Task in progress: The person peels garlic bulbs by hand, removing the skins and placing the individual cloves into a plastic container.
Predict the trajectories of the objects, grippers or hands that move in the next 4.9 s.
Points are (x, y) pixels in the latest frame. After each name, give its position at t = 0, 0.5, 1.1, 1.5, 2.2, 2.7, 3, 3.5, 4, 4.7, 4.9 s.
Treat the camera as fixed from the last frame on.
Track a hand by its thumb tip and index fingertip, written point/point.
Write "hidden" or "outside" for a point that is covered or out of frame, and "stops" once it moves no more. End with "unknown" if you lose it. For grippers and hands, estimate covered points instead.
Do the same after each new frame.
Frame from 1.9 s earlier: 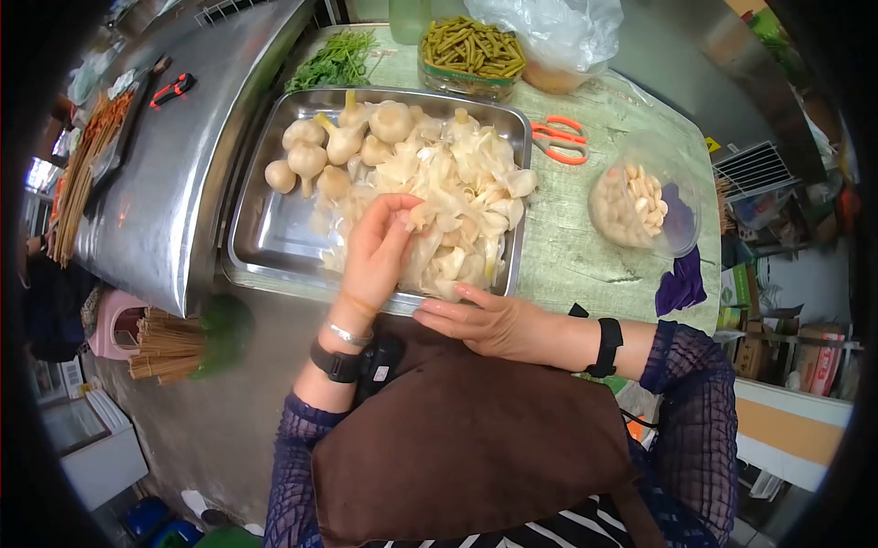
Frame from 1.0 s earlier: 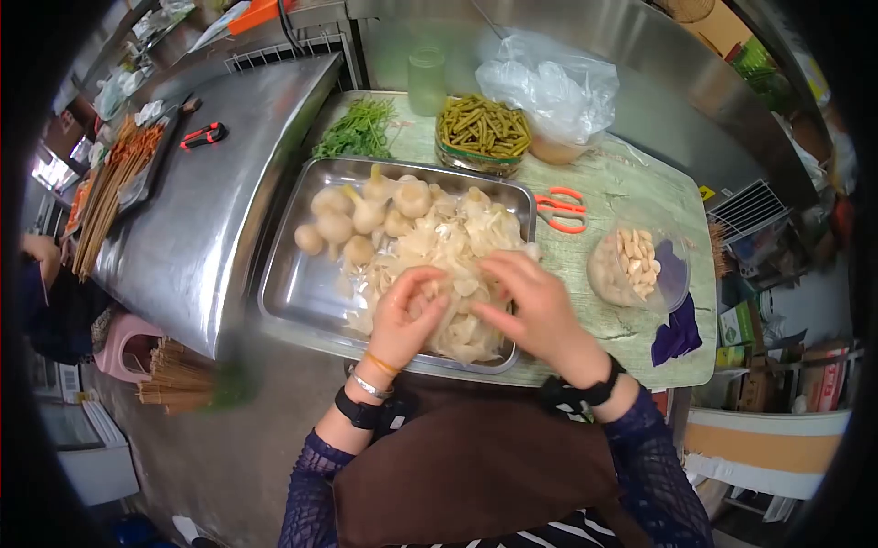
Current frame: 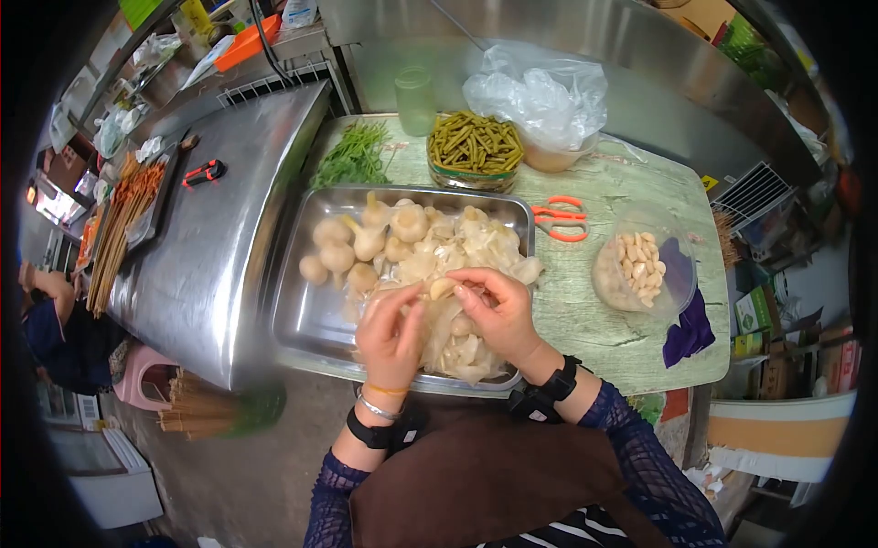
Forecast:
garlic clove: (442, 288) (446, 295) (442, 305) (448, 302) (433, 292) (425, 301) (430, 302) (429, 301) (432, 309) (422, 302) (427, 304)
left hand: (419, 303)/(412, 287) (433, 306)/(426, 293) (430, 308)/(426, 309) (434, 299)/(439, 304) (430, 302)/(419, 281) (427, 314)/(419, 295) (430, 313)/(423, 293) (434, 309)/(431, 293) (428, 308)/(439, 308) (411, 300)/(420, 292) (414, 300)/(423, 294)
right hand: (458, 297)/(452, 278) (446, 313)/(445, 280) (443, 321)/(437, 289) (449, 315)/(437, 288) (446, 299)/(433, 281) (437, 311)/(433, 297) (443, 308)/(442, 301) (442, 302)/(447, 299) (438, 309)/(445, 305) (441, 308)/(442, 296) (447, 306)/(445, 294)

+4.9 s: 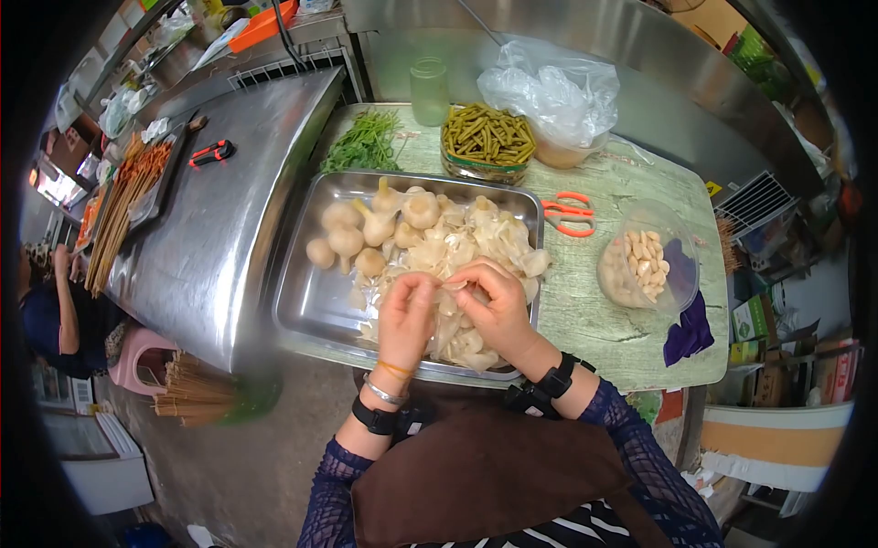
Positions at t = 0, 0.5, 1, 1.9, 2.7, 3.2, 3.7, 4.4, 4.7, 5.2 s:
garlic clove: (438, 289) (395, 289) (425, 285) hidden hidden hidden hidden hidden (408, 286) hidden
small garlic clove: hidden (392, 311) (447, 292) (435, 296) (433, 297) (434, 291) (446, 293) (414, 302) (401, 306) (430, 326)
left hand: (424, 285)/(433, 280) (345, 275)/(396, 254) (384, 275)/(415, 258) (434, 306)/(430, 280) (436, 309)/(430, 289) (431, 302)/(427, 283) (441, 296)/(439, 278) (416, 292)/(435, 276) (365, 273)/(409, 259) (387, 288)/(427, 255)
right hand: (458, 292)/(457, 280) (462, 291)/(455, 268) (446, 305)/(454, 290) (444, 307)/(447, 292) (463, 291)/(469, 285) (448, 295)/(455, 289) (452, 301)/(461, 298) (463, 285)/(469, 276) (452, 299)/(451, 273) (440, 334)/(440, 322)

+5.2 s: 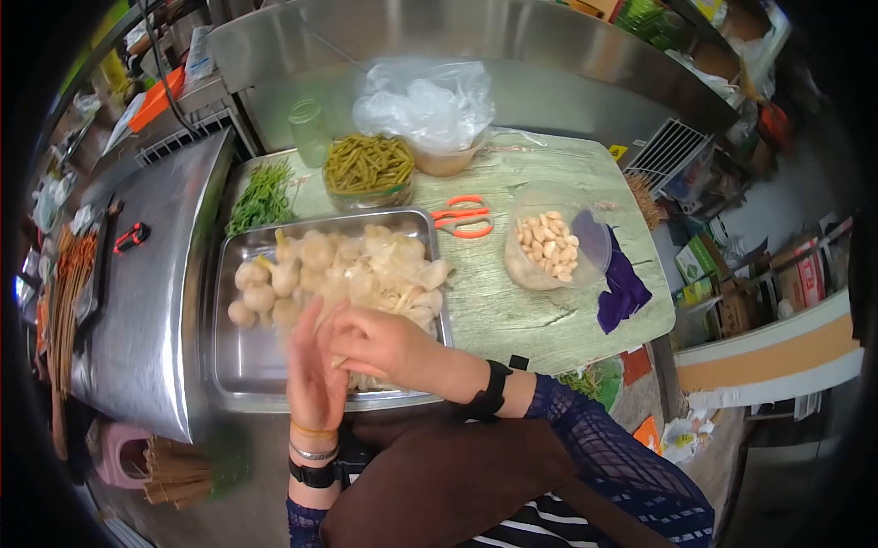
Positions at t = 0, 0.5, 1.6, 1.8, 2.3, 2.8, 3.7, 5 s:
garlic bulb segment: hidden hidden (340, 325) (341, 326) (343, 335) (334, 334) (305, 326) (350, 323)
left hand: (288, 335)/(321, 296) (315, 344)/(310, 324) (306, 330)/(308, 315) (345, 341)/(329, 323) (343, 345)/(330, 331) (317, 334)/(322, 317) (286, 329)/(303, 306) (340, 336)/(338, 319)
right hand: (349, 366)/(344, 355) (529, 248)/(534, 227) (345, 344)/(343, 312) (351, 343)/(347, 314) (356, 350)/(335, 318) (345, 350)/(334, 319) (339, 339)/(329, 307) (354, 332)/(346, 314)

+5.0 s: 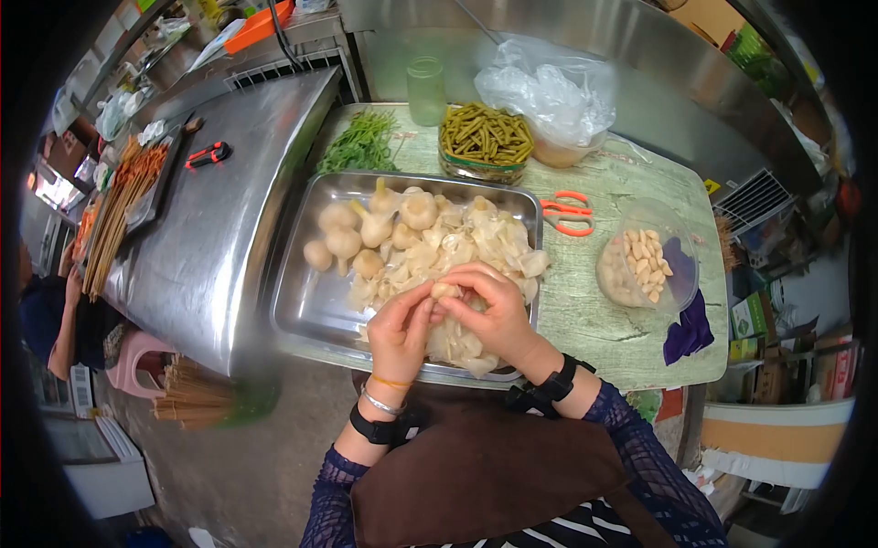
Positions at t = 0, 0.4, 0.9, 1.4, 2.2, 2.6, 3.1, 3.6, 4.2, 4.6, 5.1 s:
garlic bulb segment: (444, 292) (440, 296) (437, 303) (444, 300) (443, 298) (446, 299) (435, 298) (436, 295) (426, 300) (433, 302) (434, 309)
left hand: (430, 302)/(430, 284) (423, 304)/(424, 289) (419, 307)/(417, 302) (433, 309)/(427, 306) (439, 304)/(439, 279) (440, 306)/(441, 283) (427, 299)/(442, 280) (437, 309)/(435, 280) (429, 306)/(427, 292) (437, 310)/(435, 279) (428, 311)/(437, 289)
right hand: (448, 302)/(445, 281) (445, 307)/(443, 286) (441, 314)/(441, 281) (448, 310)/(440, 285) (452, 300)/(446, 284) (460, 289)/(452, 282) (463, 296)/(456, 291) (450, 300)/(449, 289) (444, 309)/(442, 297) (447, 314)/(451, 306) (477, 274)/(478, 276)

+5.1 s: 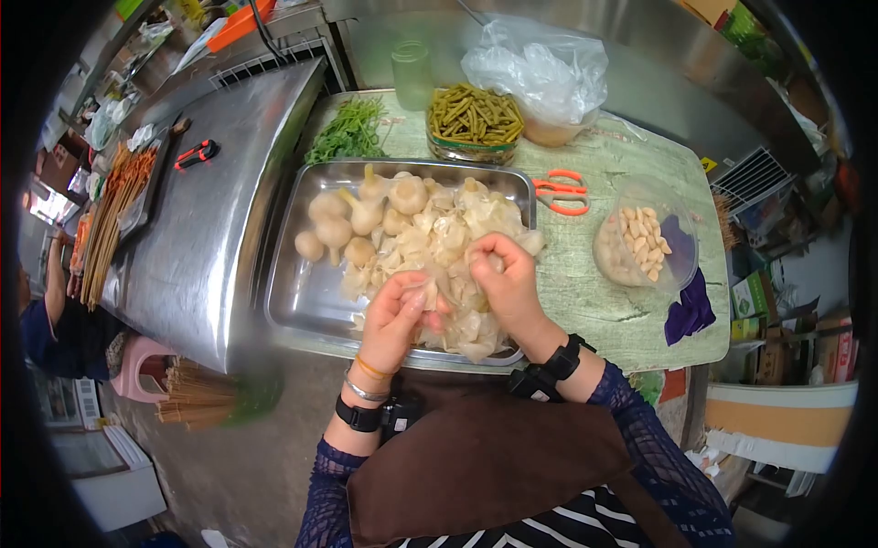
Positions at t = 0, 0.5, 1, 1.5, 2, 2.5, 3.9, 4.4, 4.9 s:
left hand: (420, 297)/(428, 275) (413, 288)/(412, 267) (409, 283)/(417, 278) (426, 293)/(433, 292) (415, 292)/(410, 275) (429, 301)/(420, 283) (417, 301)/(419, 276) (420, 292)/(411, 273) (427, 289)/(427, 270)
right hand: (469, 257)/(471, 259) (438, 296)/(436, 282) (439, 296)/(433, 282) (443, 306)/(448, 301) (453, 294)/(457, 291) (445, 288)/(441, 282) (453, 277)/(453, 271) (438, 290)/(440, 279) (445, 289)/(446, 284)

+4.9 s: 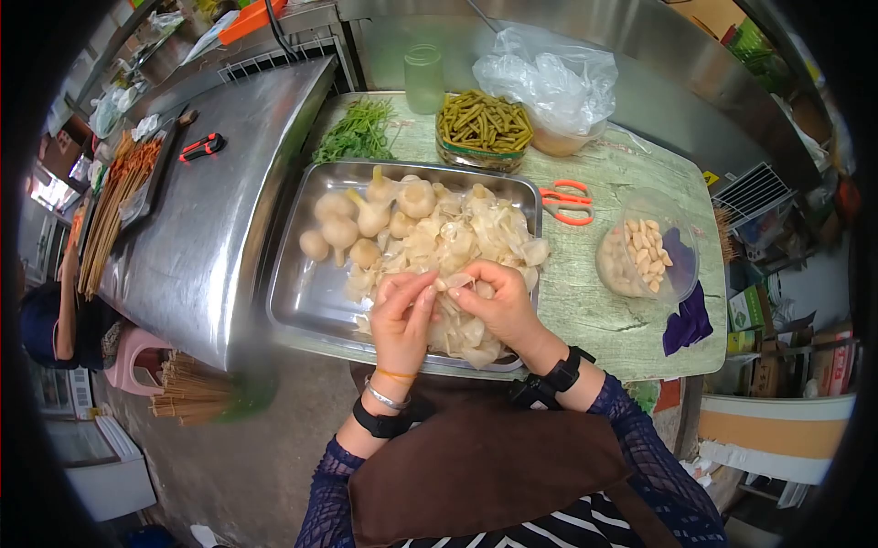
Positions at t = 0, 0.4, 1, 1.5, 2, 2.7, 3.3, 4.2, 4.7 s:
garlic bulb: hidden hidden hidden hidden (438, 284) (443, 305) (446, 297) (455, 283) (474, 274)
plump garlic clove: hidden hidden hidden hidden hidden hidden hidden (423, 292) (404, 297)
left hand: (434, 293)/(434, 274) (414, 284)/(432, 277) (426, 304)/(422, 279) (432, 296)/(449, 275) (422, 286)/(411, 273) (419, 287)/(416, 284) (430, 302)/(425, 286) (414, 279)/(426, 283) (388, 285)/(403, 278)
right hand: (452, 293)/(452, 289) (455, 290)/(457, 284) (457, 279)/(444, 279) (667, 220)/(671, 208) (430, 317)/(433, 256) (448, 324)/(434, 263) (446, 318)/(436, 273) (446, 302)/(444, 288) (452, 287)/(465, 250)

